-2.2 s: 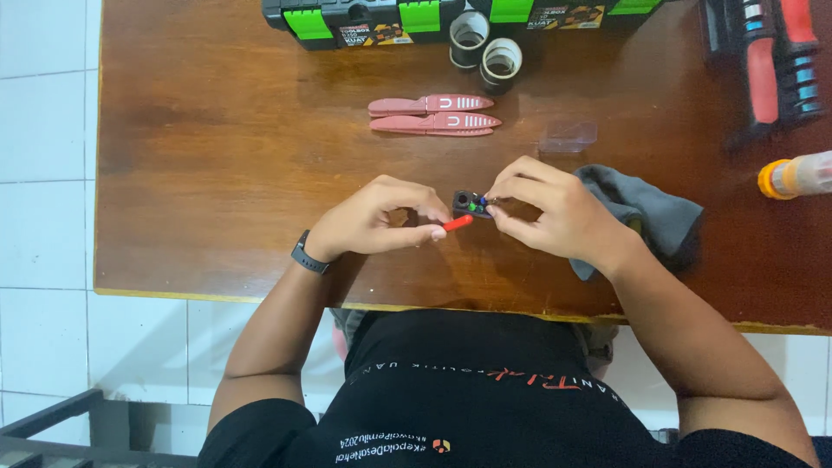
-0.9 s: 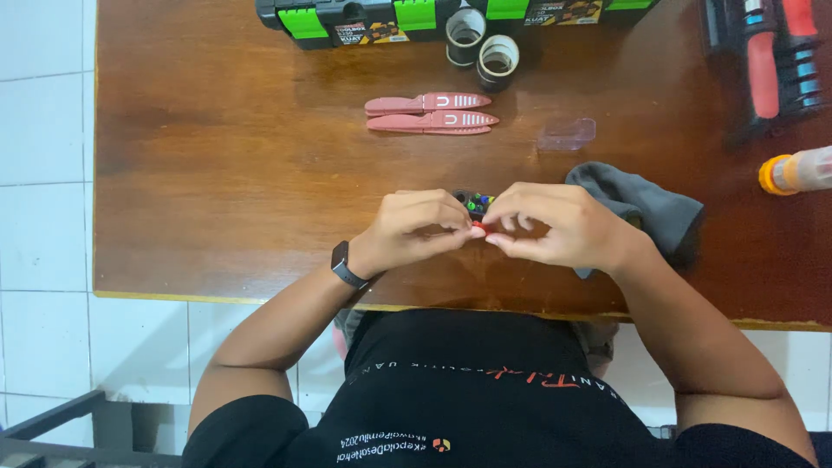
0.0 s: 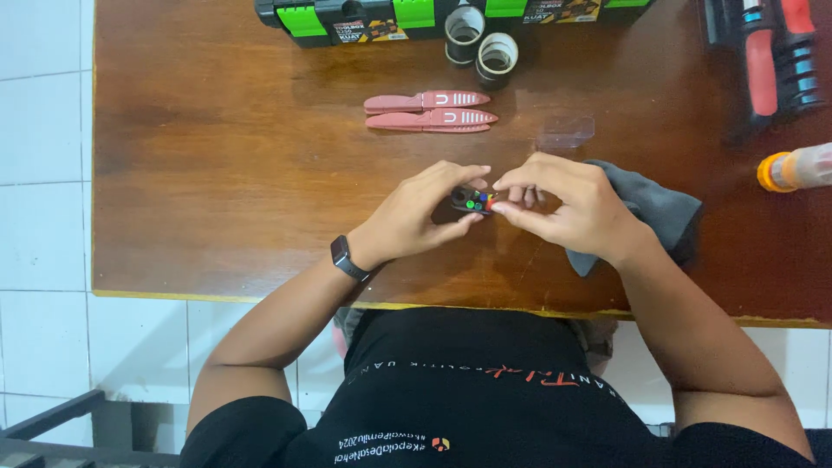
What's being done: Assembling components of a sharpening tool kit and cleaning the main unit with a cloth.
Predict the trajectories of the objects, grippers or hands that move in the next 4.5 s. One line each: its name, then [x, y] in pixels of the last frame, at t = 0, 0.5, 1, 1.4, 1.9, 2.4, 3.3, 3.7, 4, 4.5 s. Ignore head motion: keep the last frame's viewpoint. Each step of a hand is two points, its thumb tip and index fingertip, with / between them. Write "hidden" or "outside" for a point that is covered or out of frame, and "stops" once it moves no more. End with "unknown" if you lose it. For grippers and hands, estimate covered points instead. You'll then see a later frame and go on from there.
mini screwdriver set holder: [473, 200] [472, 203] [473, 203] [471, 204] [490, 200] [502, 184] stops
clear plastic lid: [566, 131] [566, 131] [566, 131] [566, 131] [566, 131] [564, 136] [526, 169] [512, 177] stops
left hand: [475, 222]/[488, 168] [476, 221]/[487, 178] [484, 221]/[497, 185] [487, 217]/[500, 190] [508, 217]/[523, 190] [522, 200]/[535, 171] [519, 197]/[513, 179] [518, 202]/[524, 168] [515, 199]/[518, 164] [512, 196]/[517, 162]
right hand: [501, 211]/[501, 190] [498, 214]/[498, 198] [496, 216]/[499, 208] [497, 227]/[495, 207] [535, 157]/[543, 101] [546, 147]/[575, 114] [530, 186]/[533, 154] [517, 194]/[520, 161] [518, 190]/[520, 160] [512, 188]/[513, 159]

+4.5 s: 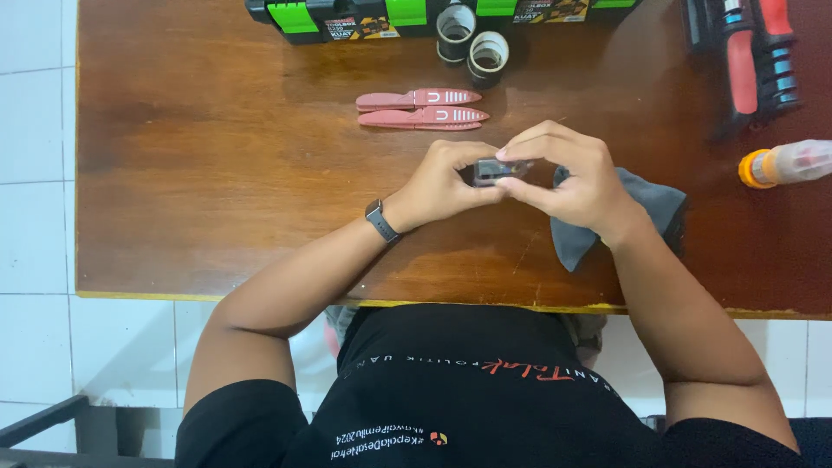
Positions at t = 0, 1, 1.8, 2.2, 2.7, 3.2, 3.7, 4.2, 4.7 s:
clear plastic lid: [502, 169] [508, 169] [503, 171] [502, 168] [501, 174] [491, 144] hidden hidden hidden
gray cloth: [624, 214] [624, 214] [624, 214] [624, 214] [624, 214] [600, 209] [465, 183] [499, 159] [487, 153]
left hand: [504, 192]/[509, 159] [508, 192]/[513, 154] [503, 191]/[514, 151] [504, 190]/[507, 159] [507, 191]/[494, 166] [502, 169]/[502, 144] [447, 135]/[501, 138] [475, 146]/[515, 143] [443, 119]/[496, 113]
right hand: [504, 184]/[506, 155] [509, 182]/[513, 159] [509, 186]/[509, 159] [508, 186]/[507, 159] [511, 188]/[510, 162] [581, 230]/[609, 173] [472, 206]/[465, 145] [492, 168]/[492, 120] [485, 181]/[478, 124]

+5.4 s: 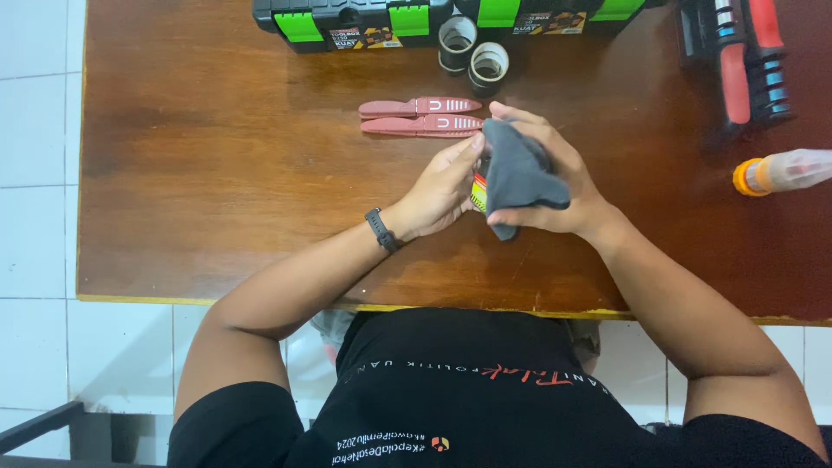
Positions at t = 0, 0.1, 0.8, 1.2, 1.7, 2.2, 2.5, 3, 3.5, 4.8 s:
mini screwdriver set holder: [480, 190] [479, 191] [476, 199] [470, 192] [463, 184] [472, 144] hidden hidden hidden hidden
gray cloth: [520, 174] [505, 182] [519, 167] [501, 170] [496, 164] [494, 190] [498, 169] [508, 176] [506, 163] [509, 169]
left hand: [471, 137]/[507, 145] [472, 143]/[503, 133] [489, 174]/[503, 133] [477, 156]/[514, 143] [449, 127]/[498, 129] [448, 126]/[497, 127] [457, 128]/[505, 128] [462, 127]/[511, 133] [458, 131]/[504, 128] [466, 145]/[515, 151]
right hand: [492, 226]/[498, 132] [483, 238]/[492, 137] [486, 198]/[495, 130] [473, 220]/[493, 129] [481, 199]/[485, 129] [481, 196]/[468, 171] [485, 181]/[482, 143] [490, 189]/[487, 153] [487, 197]/[490, 140] [478, 216]/[490, 138]

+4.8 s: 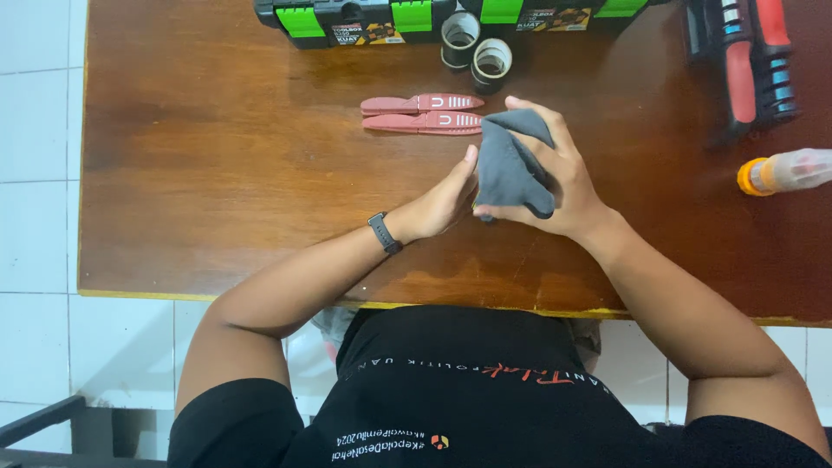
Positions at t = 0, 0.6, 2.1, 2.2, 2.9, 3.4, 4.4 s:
mini screwdriver set holder: hidden hidden hidden hidden [484, 157] [484, 190] [397, 58]
clear plastic lid: hidden hidden [489, 126] [489, 128] [494, 130] [501, 158] [399, 46]
gray cloth: [512, 166] [503, 174] [497, 183] [497, 186] [508, 188] [553, 159] [525, 161]
left hand: [469, 142]/[518, 148] [474, 140]/[512, 133] [456, 125]/[513, 140] [456, 124]/[510, 138] [458, 125]/[513, 136] [478, 136]/[509, 166] [411, 64]/[394, 40]
right hand: [480, 214]/[493, 135] [471, 231]/[497, 137] [485, 200]/[471, 166] [484, 200]/[468, 172] [491, 199]/[485, 173] [516, 172]/[516, 145] [497, 180]/[494, 151]

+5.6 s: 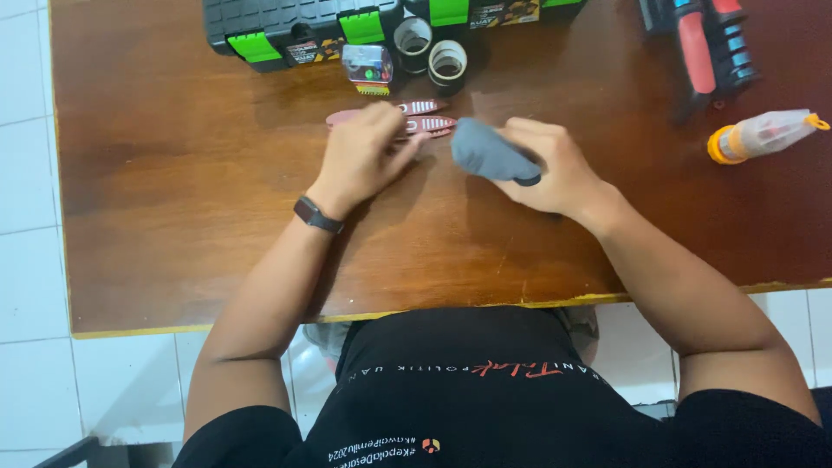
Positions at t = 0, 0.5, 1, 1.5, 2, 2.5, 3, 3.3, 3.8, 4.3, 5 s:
gray cloth: [493, 152] [582, 68] [671, 36] [664, 56] [650, 68] [522, 176] [509, 141] [510, 138] [534, 117] [531, 116] [550, 96]
black and red knife sharpener body: [693, 43] [693, 43] outside [671, 20] [639, 21] [466, 196] [472, 216] [474, 213] [463, 202] [459, 200] [470, 221]
black slotted sharpening insert: outside outside outside outside outside [441, 155] [464, 173] [468, 169] [487, 156] [484, 155] [496, 131]
left hand: [423, 138]/[397, 133] [423, 144]/[402, 139] [425, 149]/[409, 142] [426, 149]/[406, 150] [431, 156]/[420, 154] [442, 171]/[442, 132] [464, 183]/[461, 163] [465, 175]/[461, 152] [456, 162]/[455, 140] [446, 164]/[456, 131] [466, 177]/[464, 150]
right hand: [492, 174]/[492, 148] [567, 86]/[579, 69] [667, 70]/[699, 44] [657, 80]/[692, 58] [621, 70]/[659, 40] [481, 206]/[491, 194] [472, 183]/[472, 131] [473, 177]/[474, 131] [496, 156]/[504, 106] [496, 153]/[498, 114] [511, 121]/[515, 93]

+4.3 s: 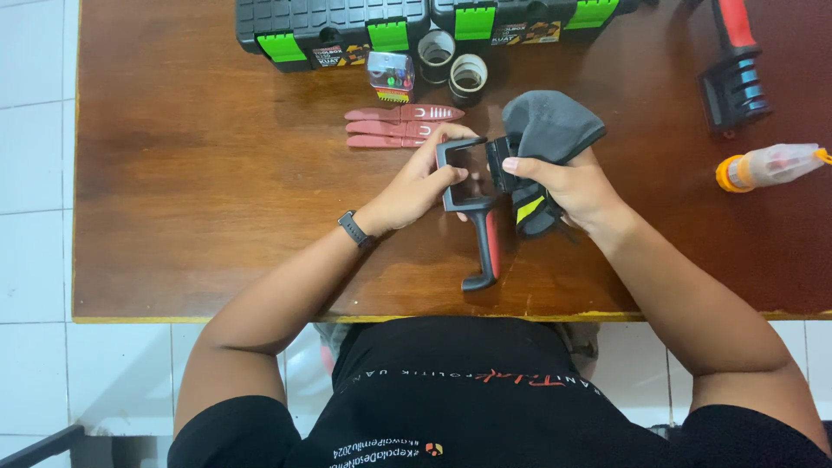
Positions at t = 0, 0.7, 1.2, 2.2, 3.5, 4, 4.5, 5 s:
gray cloth: [550, 131] [569, 113] [553, 121] [501, 180] [495, 211] stops
black and red knife sharpener body: [474, 208] [484, 229] [470, 235] [472, 237] [472, 261] [466, 246] stops
black slotted sharpening insert: [502, 165] [516, 143] [498, 152] hidden hidden hidden hidden hidden
left hand: [463, 172]/[474, 141] [481, 186]/[482, 160] [488, 200]/[479, 145] [479, 207]/[477, 152] [473, 237]/[485, 174] [406, 310]/[434, 169] [384, 437]/outside [400, 423]/[390, 453]
right hand: [513, 165]/[517, 127] [530, 135]/[535, 108] [517, 145]/[521, 119] [485, 226]/[484, 165] [489, 217]/[474, 181] [493, 209]/[489, 179] [493, 195]/[487, 179] [495, 200]/[487, 183]

